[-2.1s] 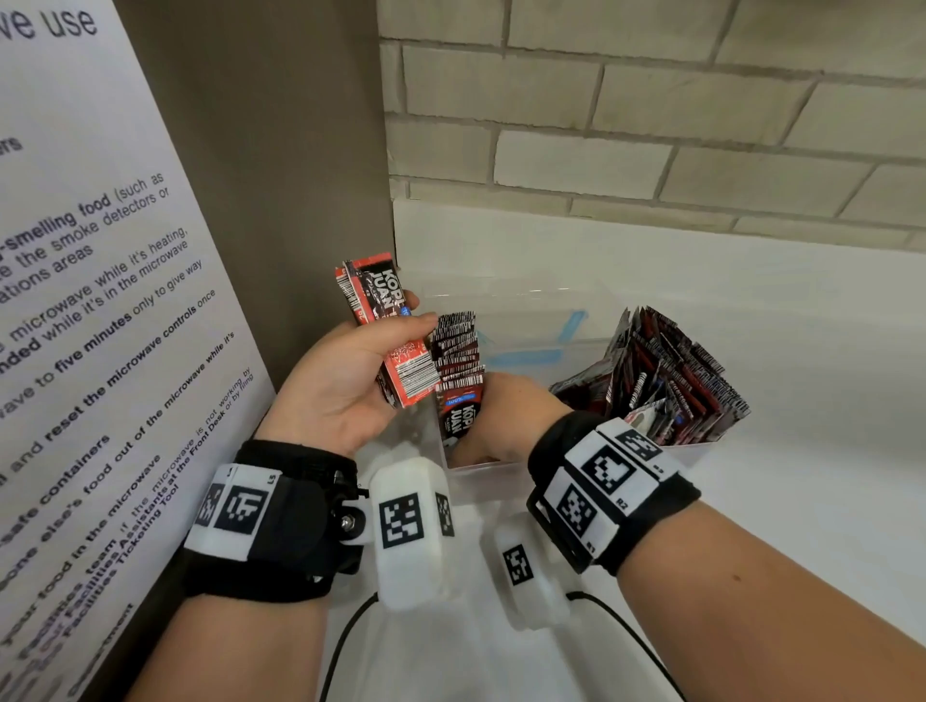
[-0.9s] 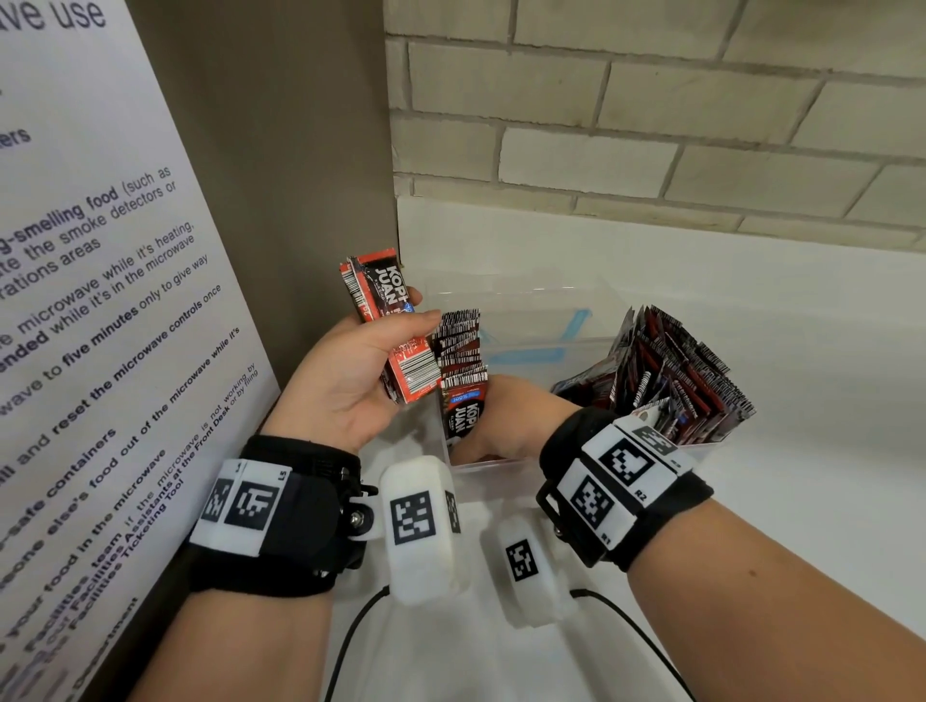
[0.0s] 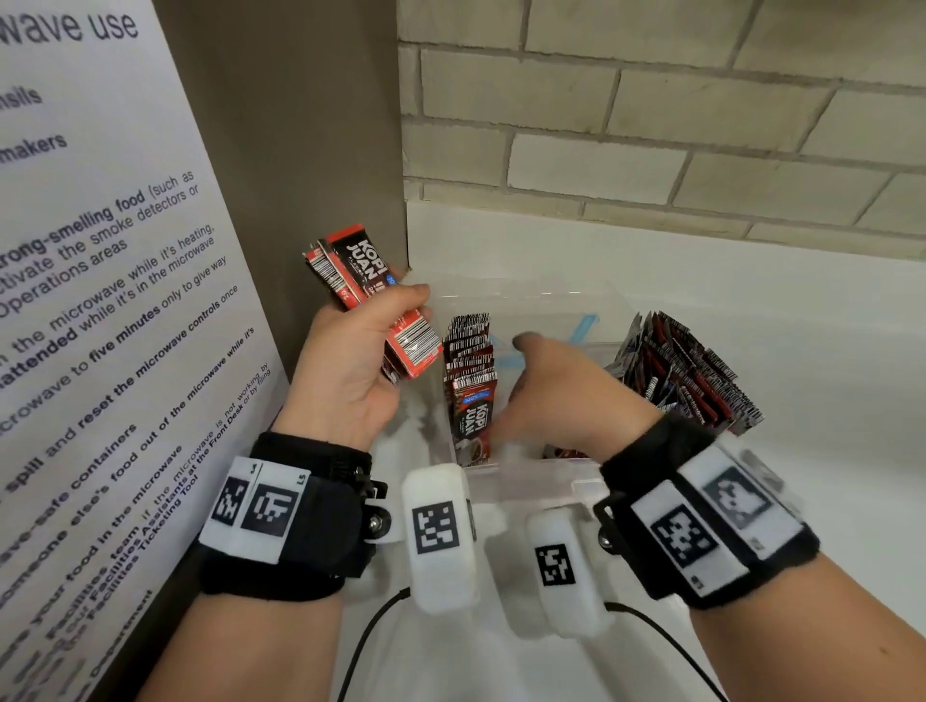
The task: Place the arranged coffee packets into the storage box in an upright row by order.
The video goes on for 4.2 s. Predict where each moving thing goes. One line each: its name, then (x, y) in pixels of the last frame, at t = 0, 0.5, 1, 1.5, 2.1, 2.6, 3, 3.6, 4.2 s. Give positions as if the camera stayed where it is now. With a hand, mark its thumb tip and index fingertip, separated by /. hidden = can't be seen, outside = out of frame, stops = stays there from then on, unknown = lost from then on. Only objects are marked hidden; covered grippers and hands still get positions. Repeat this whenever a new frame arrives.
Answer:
bunch of red and black coffee packets: (372, 298) (409, 303) (414, 295) (397, 292) (391, 280) (360, 286) (368, 299) (375, 298) (377, 298)
Kopi Juan coffee packet: hidden (462, 273) (517, 233) (518, 310) (538, 287) (510, 362) (484, 423) (468, 417) (470, 419)
left hand: (429, 291)/(412, 275) (474, 285)/(478, 272) (452, 253)/(460, 263) (446, 241)/(445, 262) (477, 285)/(436, 253) (432, 270)/(400, 257) (425, 280)/(399, 265) (432, 280)/(406, 266) (435, 282)/(409, 267)
right hand: (489, 421)/(501, 361) (445, 344)/(462, 317) (517, 281)/(505, 282) (561, 293)/(522, 248) (549, 287)/(558, 258) (518, 370)/(513, 367) (494, 436)/(513, 433) (456, 453)/(487, 411) (455, 451)/(469, 422)

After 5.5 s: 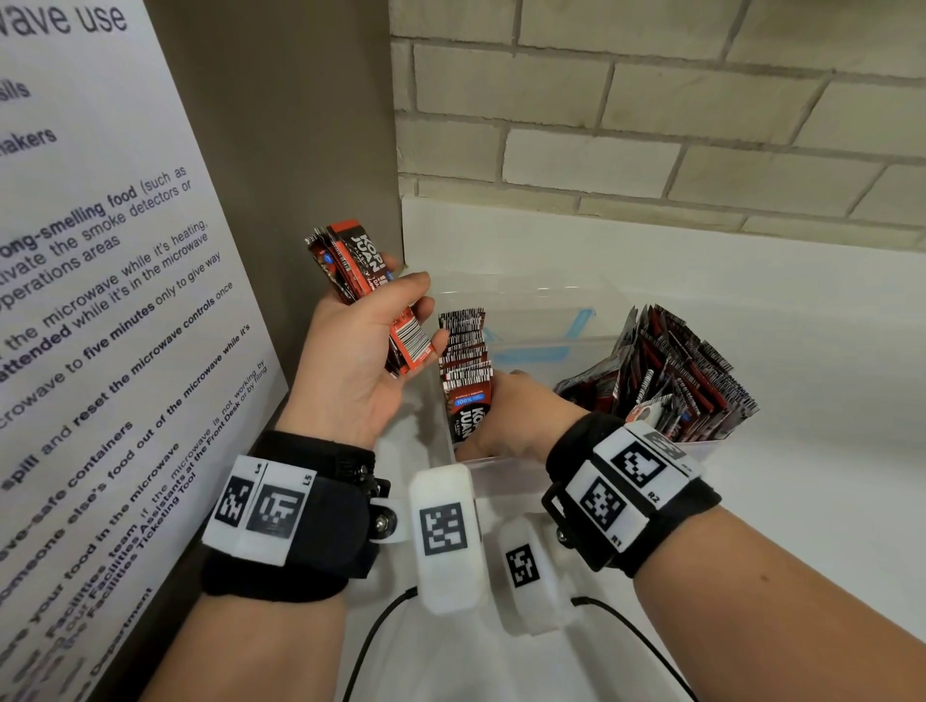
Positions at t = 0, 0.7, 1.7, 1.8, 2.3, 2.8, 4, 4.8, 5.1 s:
bunch of red and black coffee packets: (372, 294) (367, 297) (391, 287) (393, 285) (377, 278) (343, 285) (349, 288) (358, 298) (381, 287)
Kopi Juan coffee packet: hidden hidden (474, 247) (480, 249) (500, 284) (496, 343) (470, 411) (470, 418) (470, 419)
left hand: (429, 277)/(405, 264) (414, 248)/(403, 266) (411, 228)/(437, 242) (388, 218)/(435, 241) (451, 280)/(425, 251) (406, 254)/(375, 252) (413, 258)/(385, 255) (417, 257)/(399, 264) (408, 258)/(428, 246)
right hand: (449, 453)/(462, 391) (452, 462)/(463, 408) (513, 277)/(516, 255) (524, 270)/(527, 246) (511, 305)/(506, 243) (507, 380)/(520, 374) (452, 452)/(458, 416) (466, 459)/(474, 398) (477, 366)/(495, 296)

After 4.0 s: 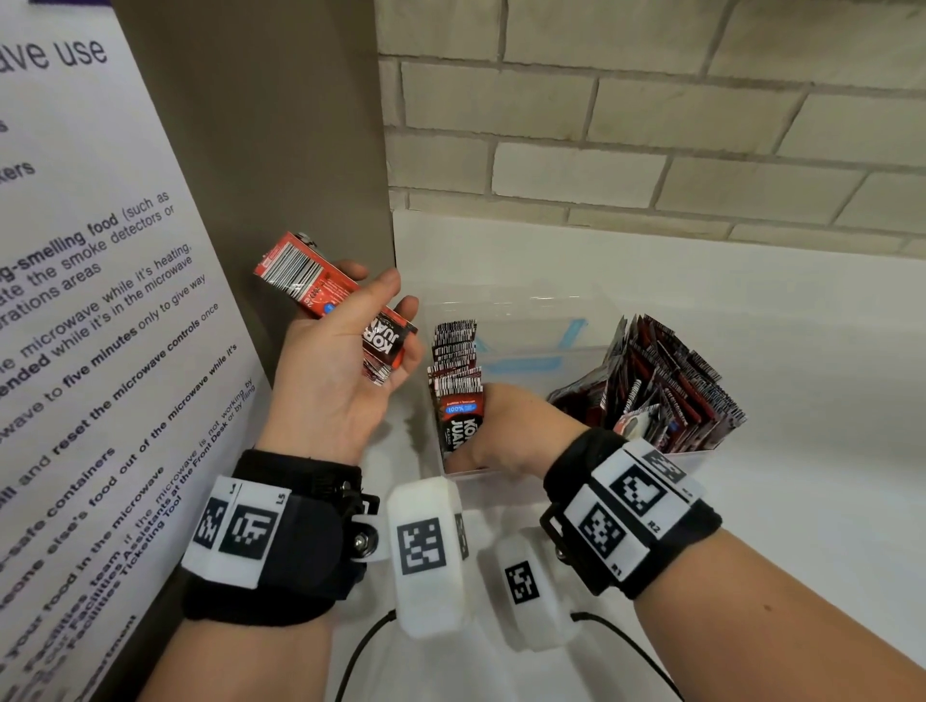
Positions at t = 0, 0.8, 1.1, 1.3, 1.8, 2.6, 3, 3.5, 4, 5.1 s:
bunch of red and black coffee packets: (337, 305) (346, 315) (369, 304) (381, 305) (380, 309) (376, 299) (340, 306) (339, 307) (345, 307) (348, 313)
Kopi Juan coffee packet: hidden hidden (388, 293) (423, 279) (459, 272) (493, 271) (537, 304) (465, 437) stops
left hand: (401, 274)/(373, 272) (405, 273)/(387, 280) (396, 274)/(416, 262) (432, 277)/(441, 272) (382, 240)/(420, 272) (454, 304)/(430, 273) (371, 253)/(375, 281) (370, 252)/(376, 278) (375, 252)/(379, 279) (375, 245)/(381, 278)
right hand: (444, 466)/(450, 429) (459, 472)/(466, 410) (466, 380)/(484, 309) (450, 296)/(474, 272) (509, 299)/(498, 269) (529, 277)/(548, 251) (542, 296)/(537, 284) (472, 448)/(498, 440) (444, 462)/(453, 438) (438, 465)/(453, 441)

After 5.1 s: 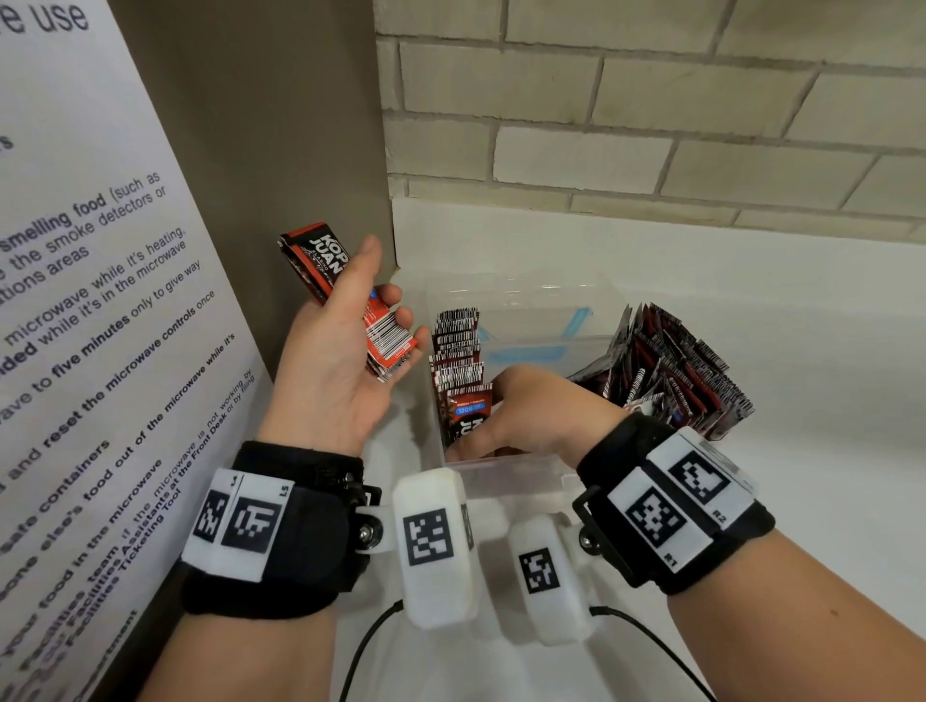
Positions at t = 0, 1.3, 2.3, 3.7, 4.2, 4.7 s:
bunch of red and black coffee packets: (349, 301) (387, 293) (363, 283) (357, 283) (360, 285) (371, 294)
Kopi Juan coffee packet: hidden (522, 247) (472, 318) (458, 423) (461, 422) (469, 423)
Kopi Juan coffee packet: hidden hidden hidden (367, 276) (370, 281) (381, 291)
left hand: (375, 231)/(382, 265) (421, 244)/(442, 273) (447, 262)/(410, 255) (358, 214)/(385, 258) (364, 217)/(391, 258) (409, 263)/(412, 274)
right hand: (442, 456)/(457, 432) (511, 285)/(535, 251) (480, 347)/(473, 331) (448, 458)/(471, 425) (442, 459)/(448, 438) (449, 447)/(467, 437)

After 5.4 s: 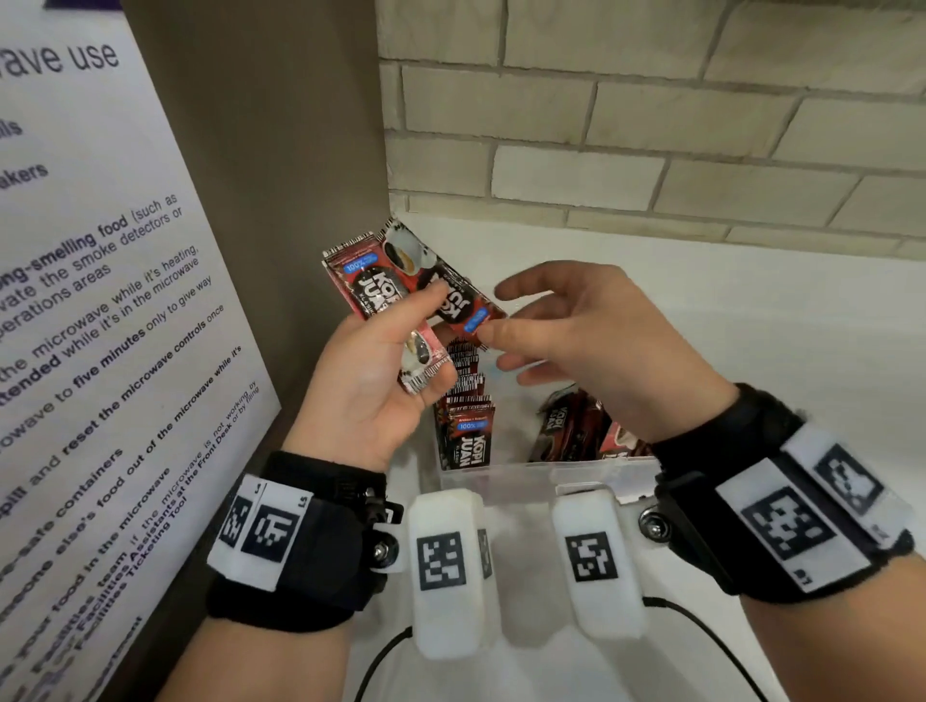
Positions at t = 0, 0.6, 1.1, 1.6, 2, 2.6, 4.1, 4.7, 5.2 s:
bunch of red and black coffee packets: (385, 311) (384, 312) (391, 310) (368, 316) (365, 316) (368, 315) hidden hidden hidden
Kopi Juan coffee packet: (441, 282) (527, 307) (505, 270) (517, 342) (504, 360) (505, 362) (506, 362) hidden hidden
Kopi Juan coffee packet: hidden hidden hidden hidden hidden hidden (540, 305) (511, 361) (508, 362)
left hand: (453, 284)/(448, 284) (458, 296)/(452, 292) (474, 318)/(454, 314) (382, 274)/(401, 293) (386, 276)/(401, 291) (393, 278)/(407, 291) (421, 268)/(442, 289) stops
right hand: (475, 327)/(491, 301) (569, 272)/(567, 252) (540, 218)/(535, 208) (525, 307)/(523, 298) (517, 328)/(515, 319) (512, 327)/(521, 312) (550, 260)/(540, 250) (515, 329)/(523, 317) (515, 333)/(522, 321)

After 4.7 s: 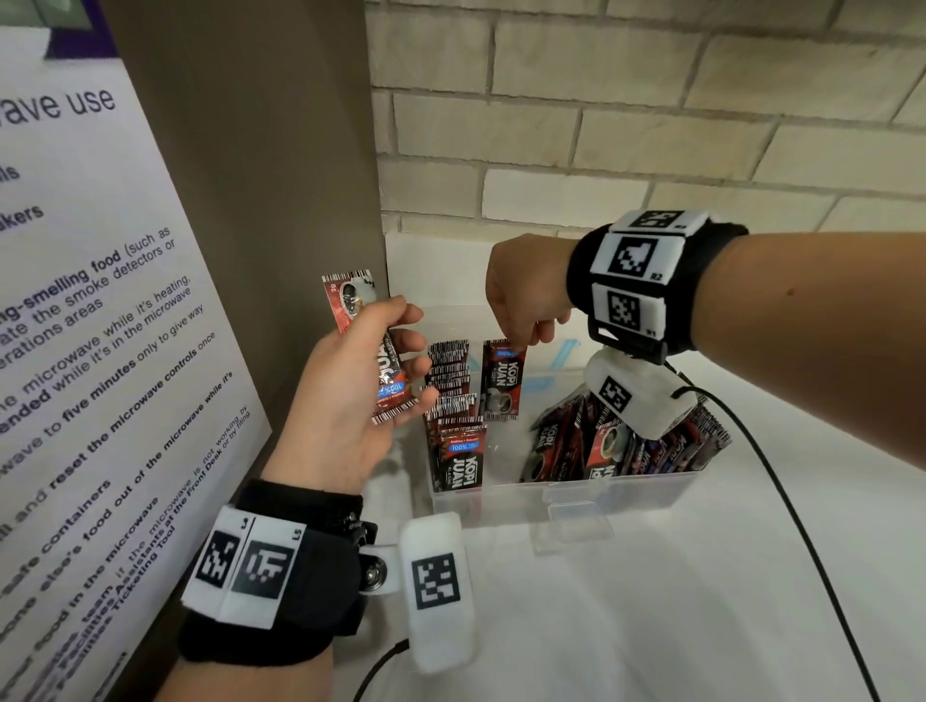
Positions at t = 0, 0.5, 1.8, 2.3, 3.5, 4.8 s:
Kopi Juan coffee packet: (370, 346) (371, 346) (480, 320) (489, 299) (505, 383) (507, 378)
left hand: (408, 297)/(425, 314) (408, 296)/(425, 313) (435, 313)/(427, 310) (454, 294)/(464, 290) (393, 304)/(399, 308) (615, 409)/(581, 350)
right hand: (506, 349)/(514, 337) (506, 353)/(513, 340) (522, 317)/(527, 300) (522, 360)/(527, 331) (505, 349)/(503, 341) (600, 304)/(592, 280)

